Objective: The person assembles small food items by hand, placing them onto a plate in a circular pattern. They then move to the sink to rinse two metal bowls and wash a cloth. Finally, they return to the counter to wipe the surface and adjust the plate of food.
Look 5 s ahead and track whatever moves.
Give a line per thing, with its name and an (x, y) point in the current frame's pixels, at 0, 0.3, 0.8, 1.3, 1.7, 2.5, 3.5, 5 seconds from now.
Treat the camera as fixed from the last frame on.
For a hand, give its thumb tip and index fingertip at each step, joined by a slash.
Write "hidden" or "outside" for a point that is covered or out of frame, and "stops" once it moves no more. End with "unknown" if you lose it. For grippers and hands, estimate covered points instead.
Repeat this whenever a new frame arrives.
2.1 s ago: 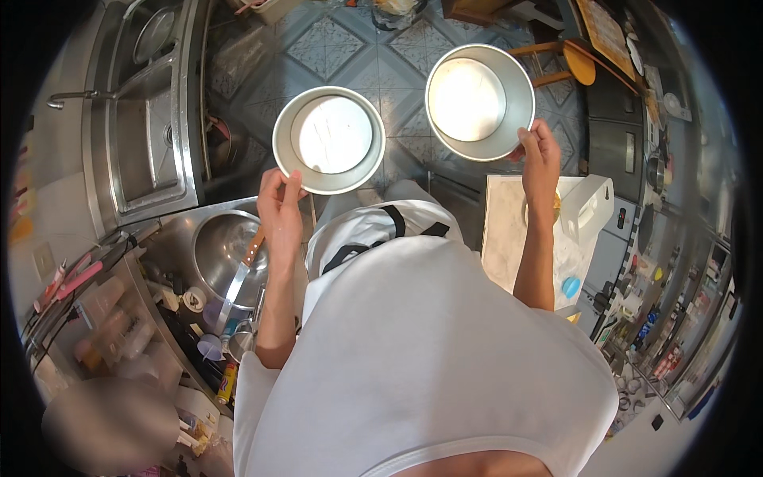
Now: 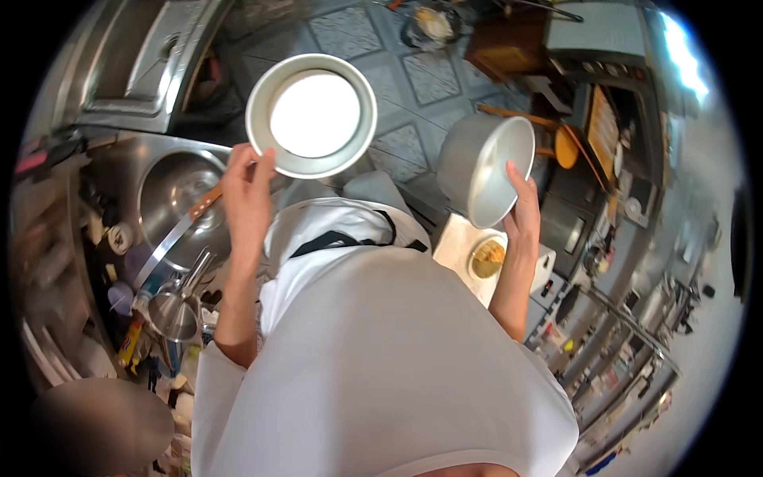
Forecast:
round aluminium cake pan: (311, 116) (294, 130) (263, 256) (210, 271) (174, 226) (239, 209) (215, 238) (216, 213)
round aluminium cake pan: (486, 169) (442, 145) (252, 140) (170, 208) (135, 229) (135, 229) (121, 194) (185, 208)
flat metal pan base disc: (315, 113) (273, 144) (259, 302) (168, 407) (76, 275) (47, 212) (39, 289) (39, 289)
flat metal pan base disc: hidden (433, 142) (255, 144) (175, 210) (144, 219) (144, 219) hidden (107, 177)
left hand: (262, 148)/(264, 157) (262, 174)/(269, 180) (261, 304)/(247, 285) (228, 306)/(188, 308) (219, 218)/(162, 235) (258, 243)/(253, 245) (235, 274)/(219, 264) (234, 250)/(231, 247)
right hand: (509, 162)/(499, 155) (468, 140)/(464, 136) (272, 113)/(279, 113) (188, 180)/(193, 159) (201, 193)/(205, 188) (130, 159)/(118, 163) (149, 174)/(152, 183) (126, 140)/(127, 130)

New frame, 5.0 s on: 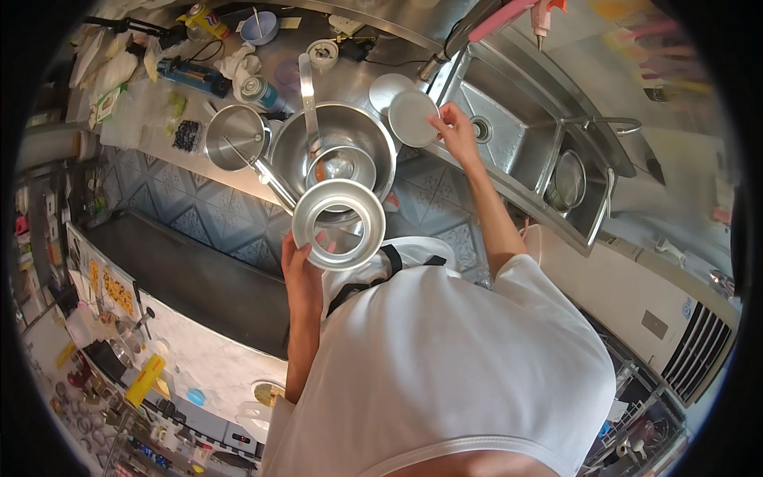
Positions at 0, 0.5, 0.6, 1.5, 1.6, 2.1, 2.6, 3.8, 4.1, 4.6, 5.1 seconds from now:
round aluminium cake pan: (339, 224) (347, 213) (343, 219) (330, 237) (331, 241) (321, 246) (319, 247) (595, 195) (570, 180) hidden hidden
round aluminium cake pan: (341, 168) (341, 168) (341, 168) (341, 168) (341, 168) (341, 168) (343, 161) (588, 198) (571, 188) hidden hidden
flat metal pan base disc: (389, 92) (389, 92) (389, 92) (417, 112) (419, 114) (345, 177) (338, 157) hidden hidden hidden hidden
flat metal pan base disc: (412, 118) (346, 211) (344, 221) (328, 240) (327, 244) (317, 249) (312, 252) (599, 194) hidden hidden hidden
left hand: (308, 244)/(303, 225) (317, 232)/(312, 210) (315, 240)/(310, 216) (304, 263)/(298, 238) (303, 264)/(297, 240) (294, 270)/(290, 246) (295, 271)/(288, 247) (481, 209)/(477, 196) (428, 250)/(426, 236) (326, 343)/(325, 335) (312, 389)/(312, 384)
right hand: (428, 119)/(435, 121) (401, 164)/(405, 155) (421, 109)/(427, 105) (427, 119)/(448, 112) (433, 119)/(446, 115) (375, 152)/(378, 137) (379, 144)/(379, 134) (581, 200)/(580, 202) (583, 181)/(587, 187) (389, 226)/(385, 216) (254, 306)/(248, 300)

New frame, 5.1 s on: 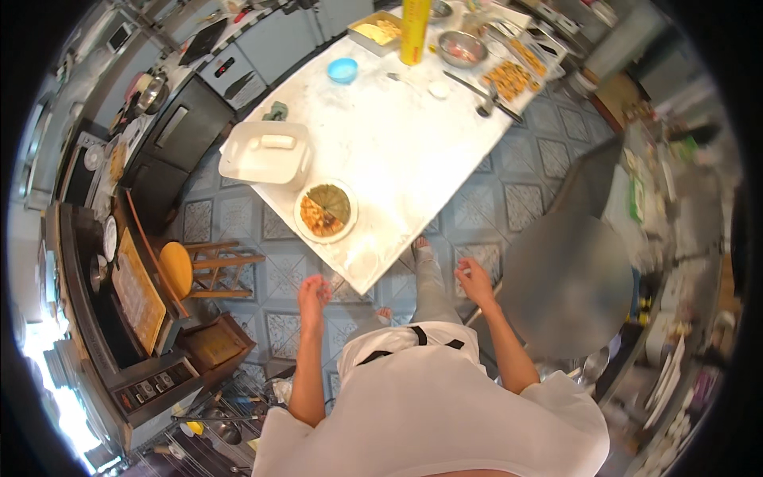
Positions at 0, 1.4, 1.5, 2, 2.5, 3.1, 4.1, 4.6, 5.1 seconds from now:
teal cleaning cloth: (275, 112) (395, 139) (417, 116) (378, 193) (352, 178) (408, 169) (371, 327) (355, 388) (393, 354)
left hand: (317, 280)/(321, 278) (407, 314)/(406, 311) (410, 321)/(409, 318) (409, 329)/(410, 327) (423, 349)/(424, 346) (395, 345)/(394, 338) (355, 366)/(349, 358) (336, 395)/(343, 395) (361, 343)/(372, 348)
right hand: (455, 270)/(458, 261) (404, 142)/(396, 136) (417, 123)/(408, 116) (388, 192)/(375, 188) (364, 186)/(352, 176) (417, 181)/(408, 168) (367, 368)/(357, 372) (312, 204)/(318, 204) (322, 168)/(326, 167)

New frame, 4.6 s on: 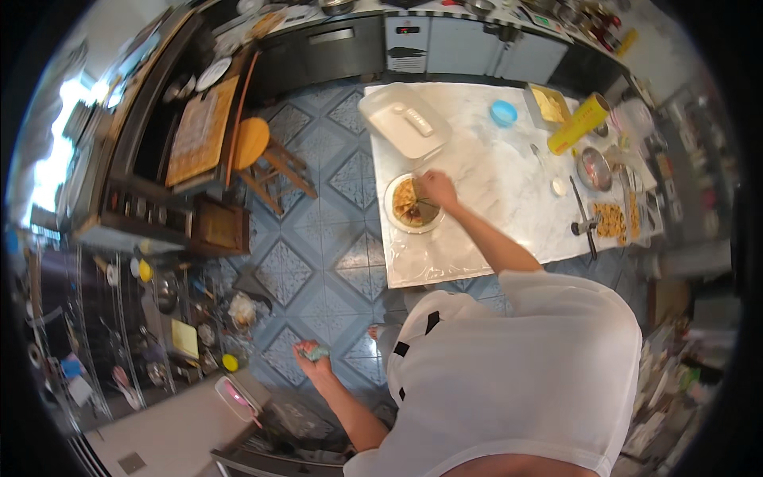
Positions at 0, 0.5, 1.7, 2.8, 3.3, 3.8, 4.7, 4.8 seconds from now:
teal cleaning cloth: (316, 353) (370, 351) (645, 288) hidden (356, 475) outside outside outside
white translucent plastic container: (404, 120) (418, 122) (637, 403) hidden hidden hidden hidden hidden
left hand: (293, 346)/(299, 350) (357, 322)/(364, 332) (652, 290)/(650, 289) (485, 306)/(475, 309) outside/(346, 476) outside outside outside
right hand: (410, 188)/(413, 192) (438, 169)/(440, 171) (611, 423)/(600, 416) (406, 375)/(407, 370) (307, 376)/(312, 370) (246, 399)/(248, 393) outside outside

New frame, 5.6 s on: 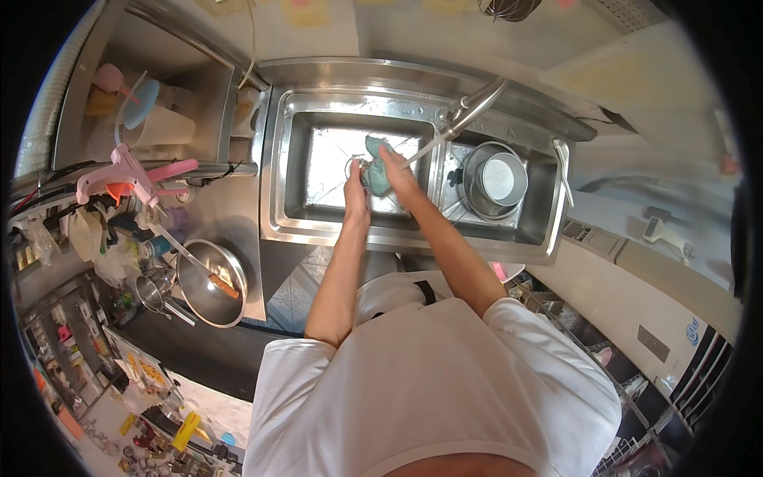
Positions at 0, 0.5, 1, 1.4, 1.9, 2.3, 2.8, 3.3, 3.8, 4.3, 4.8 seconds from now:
teal cleaning cloth: (377, 168) (385, 163) (388, 169) (383, 182) (383, 170) (374, 159) (398, 152) (382, 173) (374, 165) (380, 149) (385, 154)
left hand: (359, 163)/(370, 162) (366, 150)/(377, 153) (367, 161)/(382, 160) (362, 175)/(367, 180) (373, 168)/(386, 165) (359, 156)/(381, 147) (385, 150)/(401, 146) (365, 153)/(385, 162) (356, 145)/(376, 145) (371, 141)/(387, 144) (384, 141)/(399, 133)
right hand: (380, 147)/(378, 151) (373, 167)/(384, 156) (385, 179)/(401, 164) (398, 168)/(399, 169) (372, 193)/(372, 184) (357, 175)/(365, 162) (383, 146)/(390, 137) (389, 156)/(386, 148) (391, 152)/(373, 154) (374, 157)/(379, 162) (388, 139)/(382, 130)

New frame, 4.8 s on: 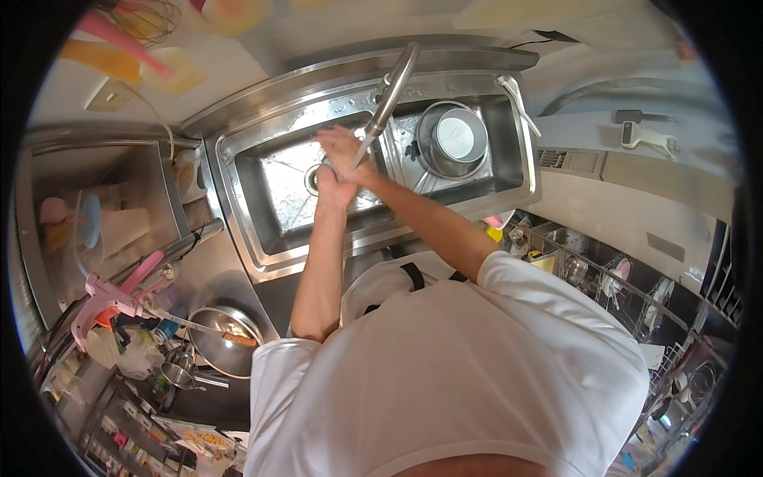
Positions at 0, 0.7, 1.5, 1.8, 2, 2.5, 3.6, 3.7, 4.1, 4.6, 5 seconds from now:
teal cleaning cloth: (329, 161) (330, 163) (332, 164) (335, 161) (333, 174) (330, 177) (335, 178) (331, 159) (326, 178) (332, 167) (336, 166)
left hand: (323, 150)/(334, 135) (317, 152)/(334, 138) (315, 160)/(336, 150) (336, 167)/(333, 166) (320, 172)/(324, 168) (296, 181)/(305, 178) (321, 181)/(331, 173) (321, 166)/(336, 159) (313, 165)/(327, 148) (325, 159)/(336, 144) (322, 148)/(336, 136)
right hand: (326, 146)/(316, 140) (328, 160)/(325, 146) (331, 156)/(329, 163) (332, 145)/(327, 157) (326, 171)/(327, 165) (346, 148)/(340, 155) (333, 153)/(329, 157) (325, 177)/(327, 174) (328, 171)/(321, 169) (323, 154)/(316, 148) (335, 158)/(327, 145)

